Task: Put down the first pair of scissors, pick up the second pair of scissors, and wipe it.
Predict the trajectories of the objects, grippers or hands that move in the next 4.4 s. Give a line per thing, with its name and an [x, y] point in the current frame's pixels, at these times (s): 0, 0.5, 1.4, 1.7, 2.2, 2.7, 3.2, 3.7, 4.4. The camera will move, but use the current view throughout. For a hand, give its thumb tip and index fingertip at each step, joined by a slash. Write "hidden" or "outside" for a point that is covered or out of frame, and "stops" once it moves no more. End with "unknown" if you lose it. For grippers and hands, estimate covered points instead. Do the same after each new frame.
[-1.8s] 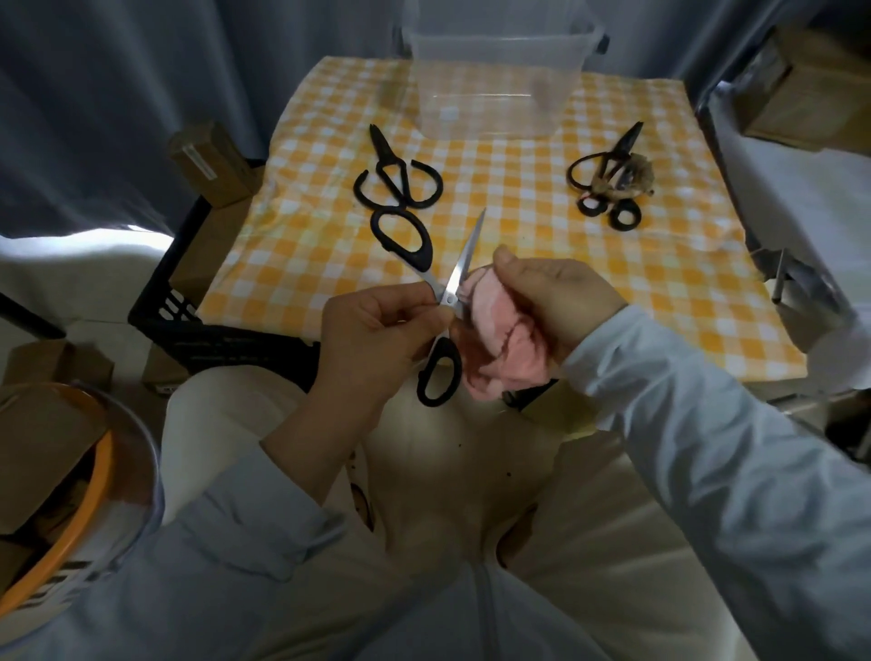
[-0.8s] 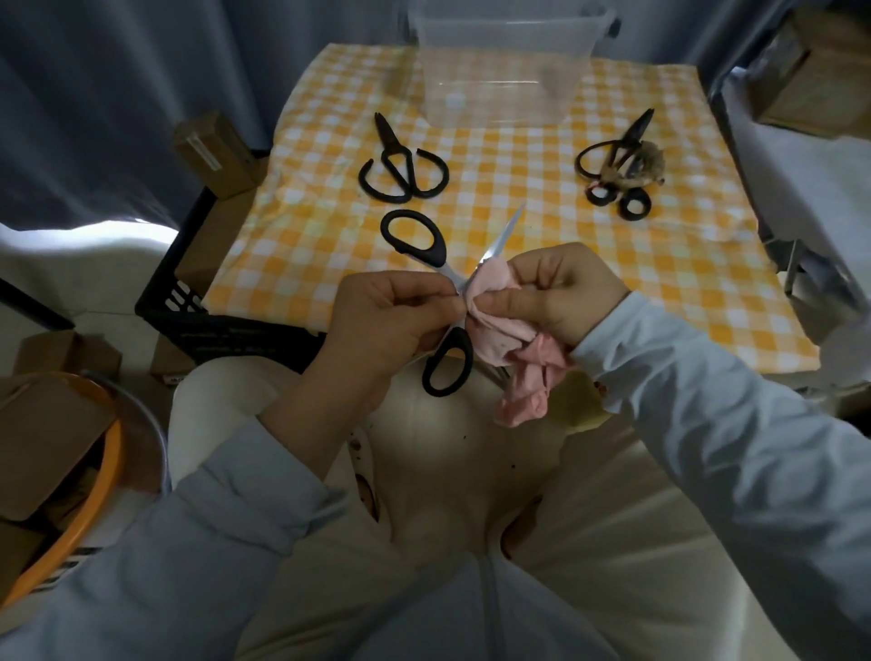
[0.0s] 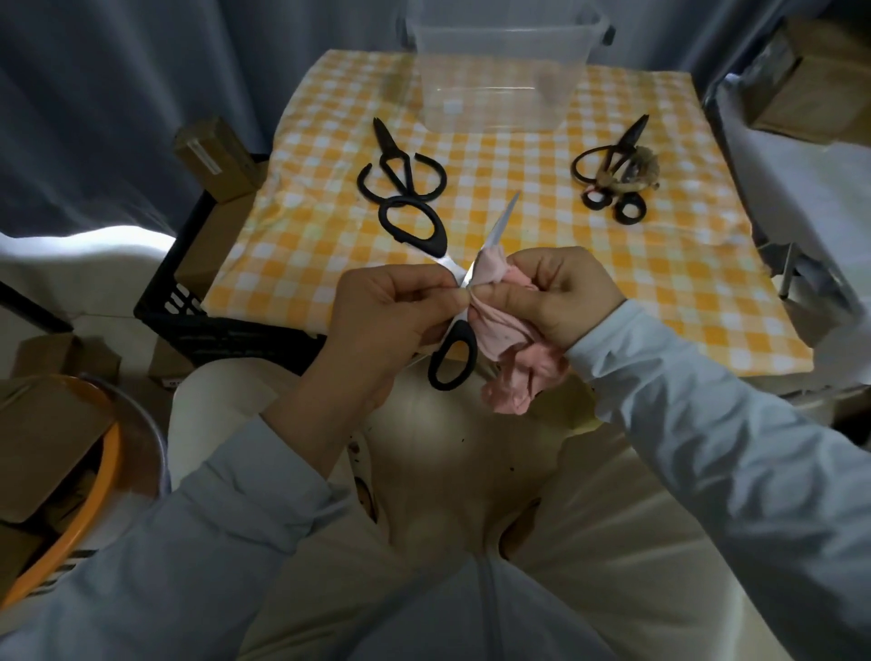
black-handled scissors with silver blades: [465, 282] [463, 272] [460, 281] [463, 271] [460, 275] [459, 274] [445, 274] [455, 274] [454, 272]
left hand: [461, 296]/[475, 290] [456, 285]/[459, 272] [458, 292]/[467, 284] [466, 286]/[471, 284] [461, 289]/[460, 282] [459, 287]/[466, 284] [449, 282]/[455, 283] [454, 289]/[453, 277] [452, 282]/[455, 266]
right hand: [472, 289]/[483, 300] [472, 275]/[491, 295] [467, 272]/[475, 302] [475, 257]/[475, 299] [475, 256]/[479, 305] [463, 284]/[463, 293] [477, 281]/[468, 295] [482, 287]/[474, 289] [490, 302]/[483, 290]

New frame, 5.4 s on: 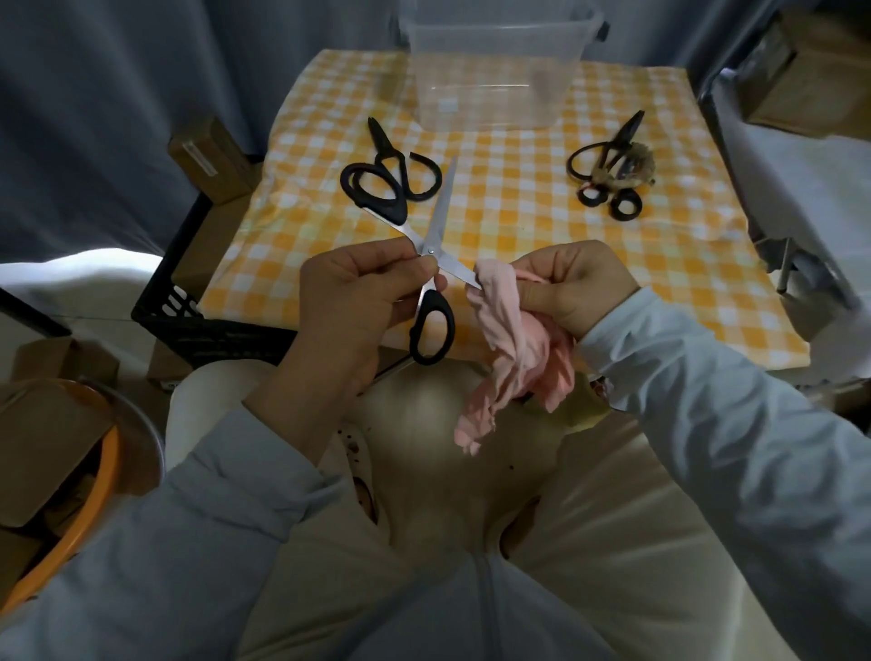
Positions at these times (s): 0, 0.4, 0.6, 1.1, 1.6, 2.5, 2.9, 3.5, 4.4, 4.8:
black-handled scissors with silver blades: [431, 253] [425, 254] [422, 255] [444, 259] [447, 255] [448, 257] [440, 251] [435, 263] [457, 273] [457, 271]
pink cloth: [517, 348] [527, 346] [544, 360] [520, 327] [524, 341] [521, 338] [515, 336] [545, 351] [491, 354] [501, 349]
left hand: [429, 265]/[431, 252] [429, 265]/[435, 256] [422, 268]/[427, 260] [439, 270]/[445, 262] [445, 266]/[447, 263] [446, 270]/[449, 266] [439, 263]/[438, 252] [432, 272]/[433, 274] [460, 281]/[456, 240] [460, 282]/[444, 249]
right hand: [492, 288]/[490, 284] [501, 289]/[496, 291] [509, 288]/[521, 317] [516, 265]/[509, 283] [499, 266]/[511, 303] [483, 263]/[507, 293] [495, 270]/[501, 287] [514, 274]/[536, 303] [459, 278]/[457, 300] [461, 277]/[473, 286]

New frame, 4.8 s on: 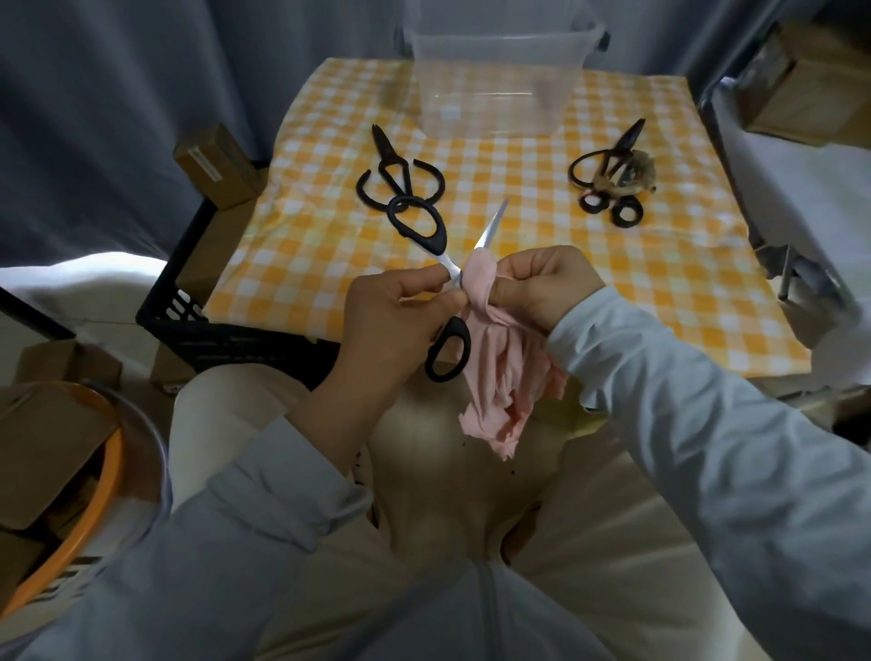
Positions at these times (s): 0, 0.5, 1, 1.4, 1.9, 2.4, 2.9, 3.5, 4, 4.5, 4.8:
black-handled scissors with silver blades: [460, 277] [461, 276] [458, 284] [460, 286] [455, 288] [453, 289] [456, 290] [438, 280] [429, 276] [432, 279] [441, 274]
pink cloth: [504, 354] [495, 353] [498, 350] [500, 353] [507, 359] [507, 364] [511, 361] [518, 369] [527, 369] [514, 358] [503, 353]
left hand: [463, 289]/[447, 255] [467, 292]/[455, 251] [465, 298]/[455, 276] [465, 300]/[458, 281] [460, 301]/[451, 287] [458, 300]/[448, 289] [457, 299]/[448, 297] [439, 291]/[434, 287] [431, 288]/[428, 288] [433, 291]/[427, 286] [441, 285]/[437, 285]
right hand: [464, 283]/[475, 292] [469, 290]/[474, 286] [473, 287]/[481, 289] [477, 290]/[480, 304] [470, 291]/[488, 314] [466, 283]/[485, 314] [475, 281]/[504, 316] [493, 309]/[488, 301] [507, 308]/[497, 302] [475, 285]/[474, 302] [489, 252]/[512, 304]

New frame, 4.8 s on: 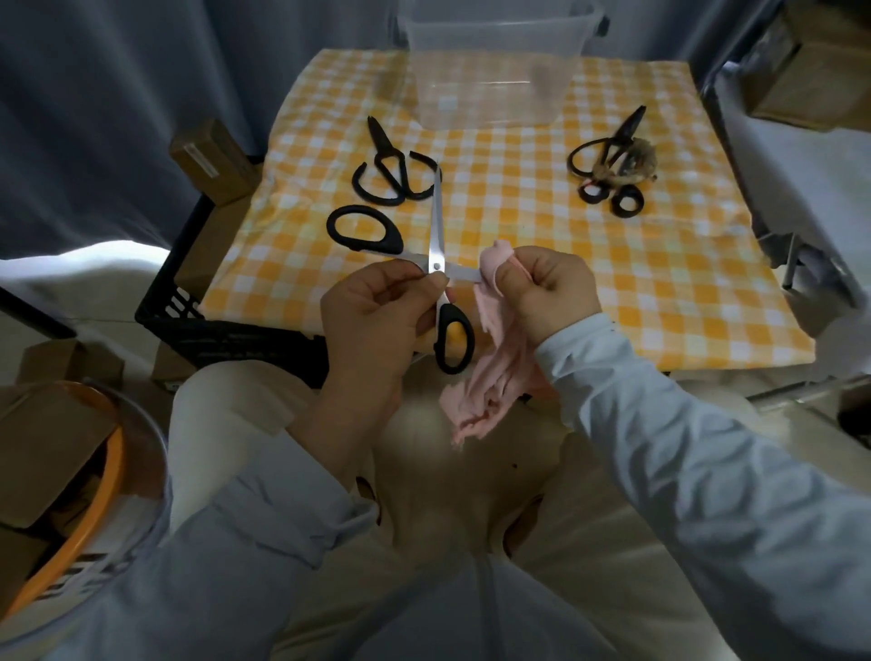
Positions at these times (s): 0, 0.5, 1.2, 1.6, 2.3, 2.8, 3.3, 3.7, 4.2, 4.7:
black-handled scissors with silver blades: [437, 267] [432, 262] [438, 260] [443, 259] [442, 255] [441, 255] [442, 256] [427, 247] [446, 250] [445, 250]
pink cloth: [501, 346] [514, 344] [526, 353] [531, 354] [528, 353] [524, 354] [528, 353] [525, 342] [531, 347] [512, 342]
left hand: [437, 279]/[433, 279] [437, 275]/[431, 273] [440, 274]/[437, 268] [443, 272]/[443, 263] [442, 269]/[443, 262] [442, 268]/[447, 258] [441, 267]/[438, 261] [430, 259]/[423, 255] [449, 264]/[441, 264] [445, 263]/[440, 263]
right hand: [486, 244]/[509, 296] [497, 277]/[509, 299] [514, 295]/[504, 288] [515, 281]/[506, 290] [509, 278]/[504, 280] [509, 290]/[506, 289] [516, 293]/[508, 286] [519, 267]/[510, 284] [522, 230]/[543, 287] [525, 221]/[535, 280]

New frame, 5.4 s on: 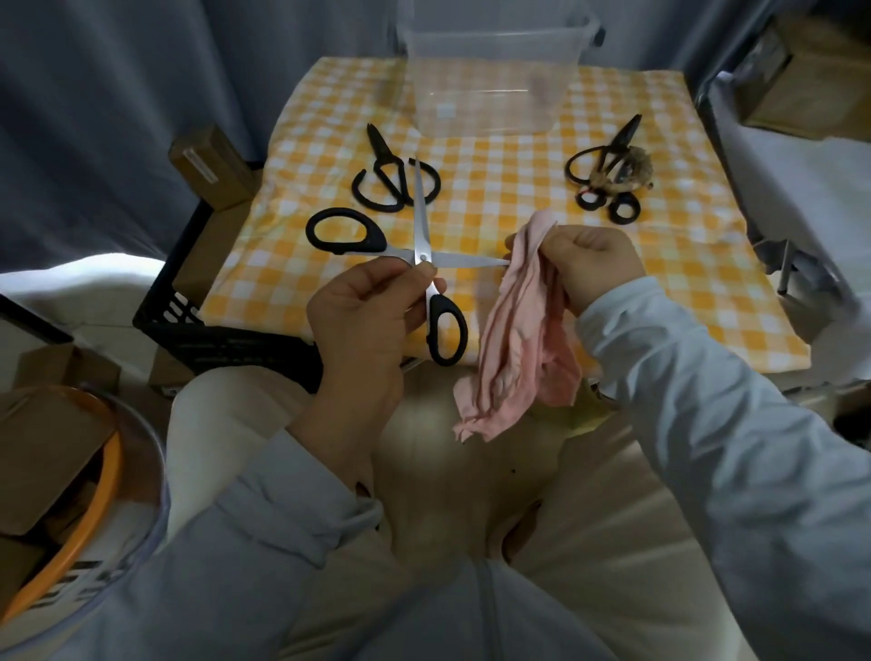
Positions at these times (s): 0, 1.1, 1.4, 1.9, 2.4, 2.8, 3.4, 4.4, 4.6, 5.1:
black-handled scissors with silver blades: [423, 258] [468, 274] [470, 279] [467, 285] [426, 257] [483, 277] [483, 257] [466, 270] [473, 272] [473, 266]
pink cloth: [523, 334] [510, 341] [514, 345] [513, 351] [543, 333] [486, 357] [511, 327] [508, 338] stops
left hand: [427, 269]/[423, 271] [459, 291]/[458, 280] [465, 293]/[465, 285] [463, 297]/[461, 294] [419, 259]/[420, 252] [473, 288]/[466, 279] [477, 285]/[477, 279] [470, 297]/[477, 262] [475, 303]/[484, 267] [478, 298]/[485, 271]
right hand: [532, 220]/[516, 255] [478, 289]/[475, 261] [481, 272]/[482, 270] [477, 285]/[504, 297] [541, 258]/[531, 263] [492, 259]/[496, 268] [506, 256]/[505, 248] [459, 266]/[483, 249] [462, 270]/[478, 295] [478, 232]/[503, 286]

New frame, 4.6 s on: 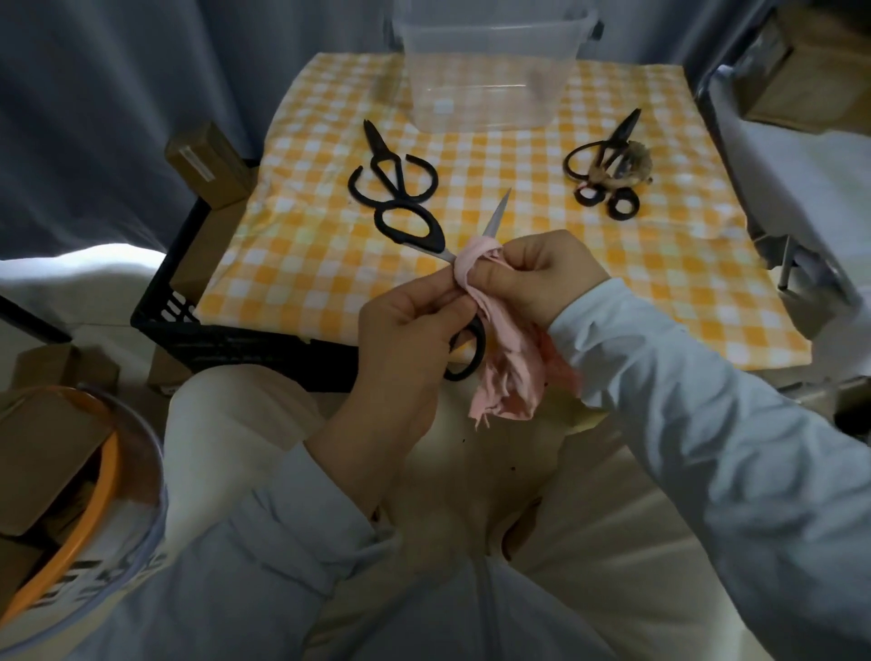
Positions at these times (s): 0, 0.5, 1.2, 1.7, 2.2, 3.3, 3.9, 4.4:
black-handled scissors with silver blades: [470, 268] [470, 262] [410, 260] [416, 251] [445, 251] [461, 267] [454, 263] [446, 253]
pink cloth: [510, 339] [510, 339] [538, 331] [546, 295] [512, 324] [499, 360] [496, 352] [504, 339]
left hand: [471, 300]/[480, 264] [475, 295]/[481, 268] [421, 282]/[423, 268] [427, 274]/[430, 264] [453, 277]/[457, 248] [471, 294]/[474, 269] [462, 296]/[459, 261] [450, 285]/[448, 251]
right hand: [459, 267]/[475, 292] [475, 229]/[500, 283] [528, 243]/[534, 245] [558, 265]/[561, 246] [477, 227]/[484, 234] [457, 232]/[465, 290] [436, 246]/[461, 293] [457, 259]/[457, 259]

